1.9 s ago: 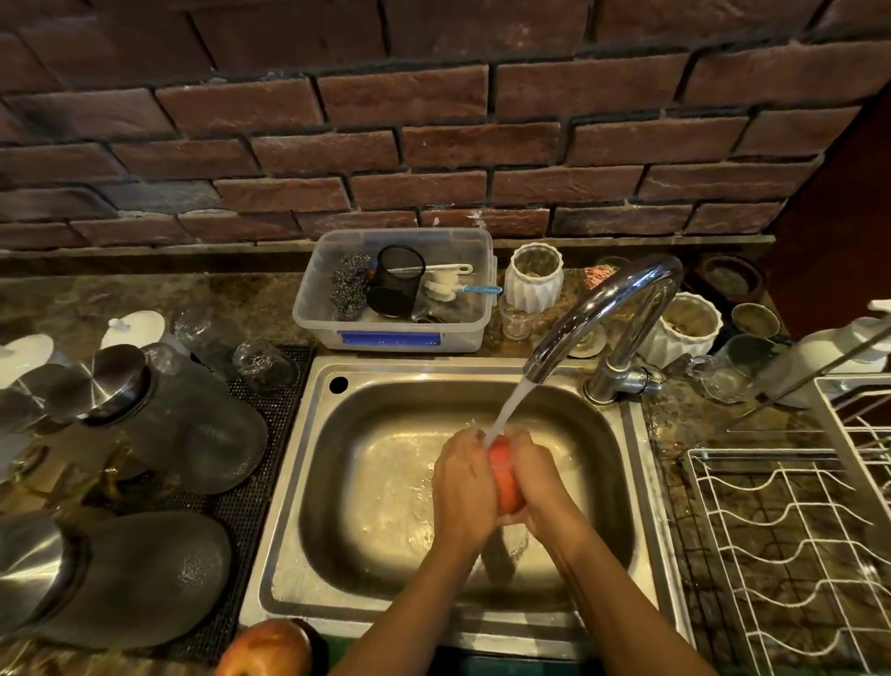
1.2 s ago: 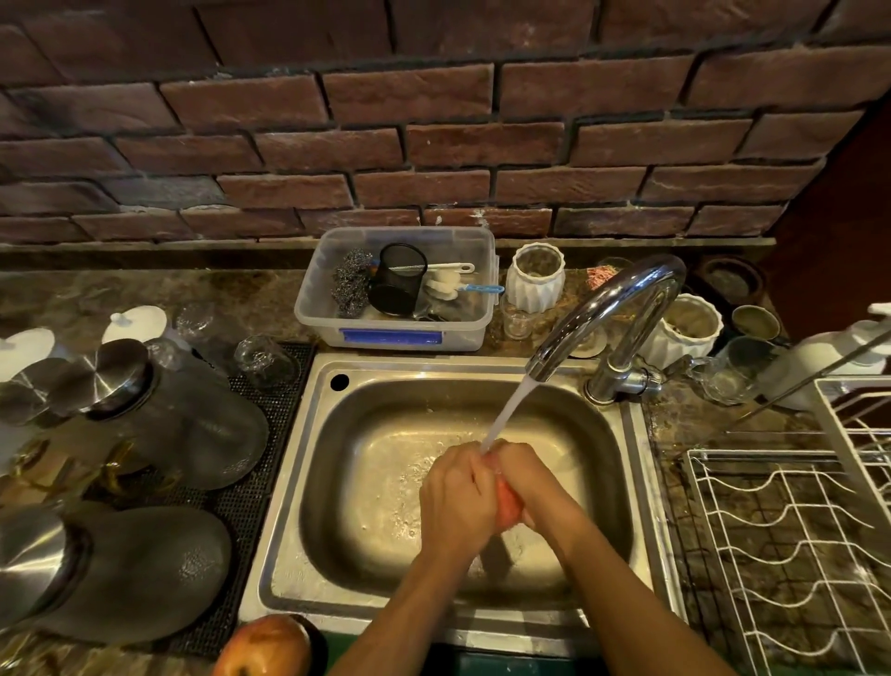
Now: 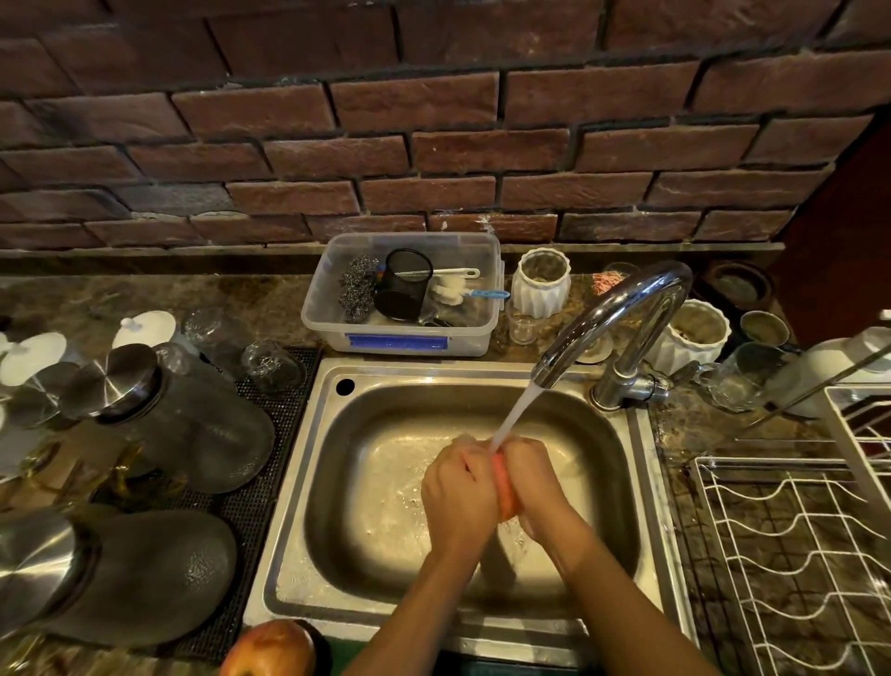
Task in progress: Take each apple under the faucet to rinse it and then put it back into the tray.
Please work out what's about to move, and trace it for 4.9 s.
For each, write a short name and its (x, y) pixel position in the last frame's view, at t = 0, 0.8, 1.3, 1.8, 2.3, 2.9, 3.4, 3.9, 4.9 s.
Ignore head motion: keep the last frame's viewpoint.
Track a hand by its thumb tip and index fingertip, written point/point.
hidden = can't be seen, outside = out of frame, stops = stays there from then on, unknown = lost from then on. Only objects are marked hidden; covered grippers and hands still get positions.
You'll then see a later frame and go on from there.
red apple: (501, 484) (488, 471) (481, 479) (475, 497) (450, 575) outside outside outside hidden
orange-red apple: (269, 656) (269, 656) (269, 656) (269, 656) (269, 656) (269, 656) (269, 656) (286, 637) (494, 467)
left hand: (465, 445)/(489, 459) (456, 444)/(471, 428) (466, 444)/(468, 444) (464, 466)/(467, 462) (440, 543)/(445, 527) outside outside outside/(276, 626) (523, 483)/(502, 436)
right hand: (495, 444)/(475, 452) (489, 440)/(473, 445) (527, 454)/(522, 430) (611, 639)/(615, 605) (621, 664)/(619, 600) (622, 664)/(626, 605) (622, 655)/(629, 601) (618, 648)/(624, 594) (613, 564)/(608, 538)

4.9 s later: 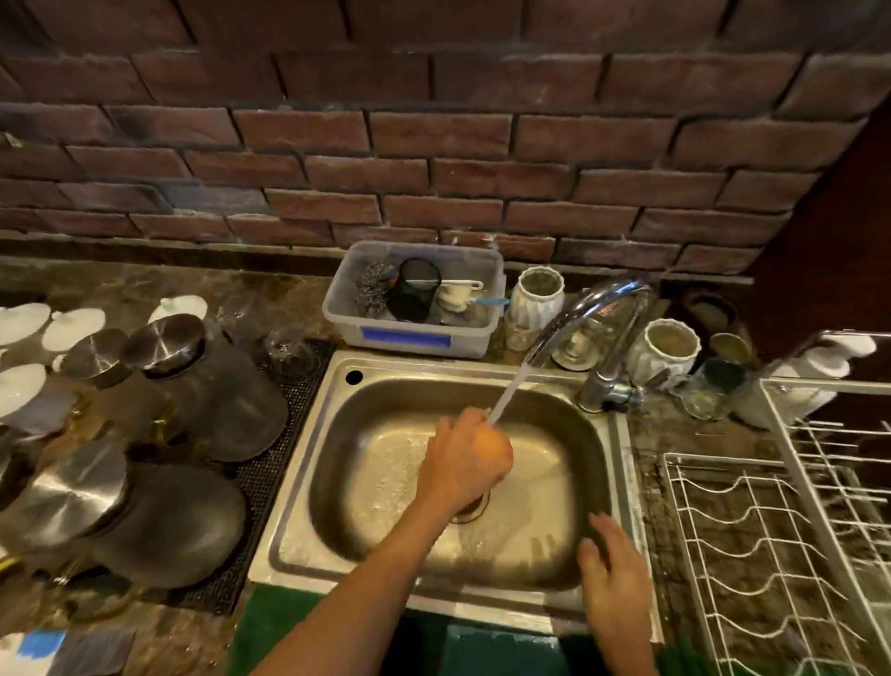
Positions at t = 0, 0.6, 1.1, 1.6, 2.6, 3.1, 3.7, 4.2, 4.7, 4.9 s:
orange-red apple: (486, 452) (490, 442) (496, 436) (505, 440) (492, 457) (492, 442) (494, 444) (479, 437) (472, 446) (479, 454)
left hand: (511, 461)/(495, 421) (493, 404)/(499, 414) (508, 403)/(497, 388) (498, 392)/(510, 396) (483, 419)/(488, 408) (501, 414)/(499, 398) (480, 396)/(493, 403) (470, 401)/(478, 405) (477, 414)/(470, 410) (485, 420)/(479, 415)
right hand: (586, 536)/(583, 518) (499, 411)/(481, 418) (499, 408)/(488, 420) (499, 399)/(482, 412) (489, 418)/(474, 434) (495, 408)/(479, 415) (506, 413)/(491, 408) (498, 412)/(487, 404) (498, 422)/(479, 418) (506, 460)/(503, 435)

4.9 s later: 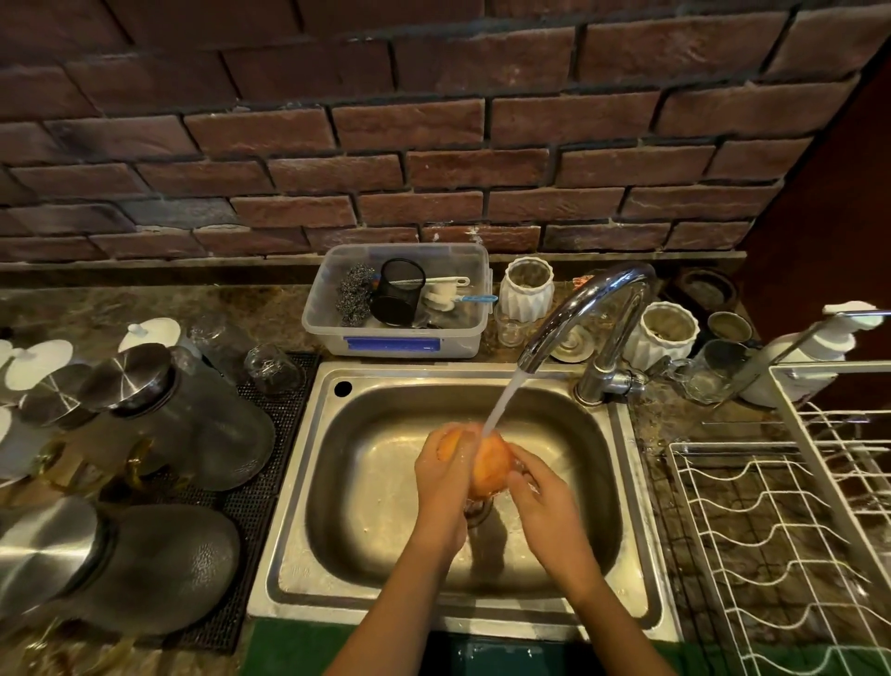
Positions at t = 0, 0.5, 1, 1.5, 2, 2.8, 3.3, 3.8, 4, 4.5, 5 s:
orange-red apple: (477, 463) (478, 466) (476, 496) (516, 633) outside outside outside stops
left hand: (481, 428)/(475, 422) (475, 433)/(467, 426) (471, 466)/(464, 461) (546, 641)/(522, 594) outside outside (472, 637)/(451, 576) (403, 567)/(385, 527) stops
right hand: (506, 469)/(501, 441) (610, 630)/(619, 581) (612, 631)/(623, 607) (610, 645)/(627, 590) (613, 648)/(630, 592) (612, 645)/(630, 594) (610, 645)/(627, 594) (608, 635)/(623, 582) (607, 635)/(622, 582) (628, 454)/(632, 434) (656, 356)/(634, 353)

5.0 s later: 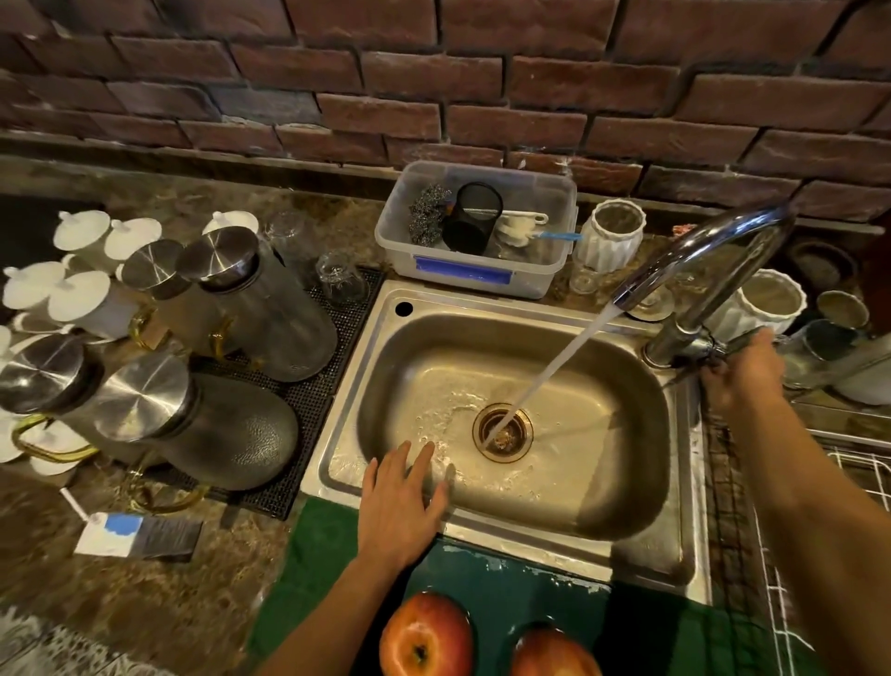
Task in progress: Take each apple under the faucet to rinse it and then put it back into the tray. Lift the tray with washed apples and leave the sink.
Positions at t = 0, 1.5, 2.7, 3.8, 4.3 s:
red apple: (426, 641) (426, 641) (429, 644) (380, 446) (719, 398)
orange-red apple: (554, 658) (554, 658) (562, 658) (635, 423) outside
dark green tray: (498, 617) (498, 617) (498, 629) (517, 423) (773, 395)
chrome faucet handle: (732, 346) (735, 365) (735, 365) hidden hidden
left hand: (444, 478)/(429, 442) (406, 553)/(384, 516) (417, 629)/(386, 573) (360, 382)/(343, 427) (761, 310)/(553, 284)
right hand: (754, 325)/(727, 318) (633, 597)/(649, 577) outside/(623, 642) (694, 434)/(689, 419) outside

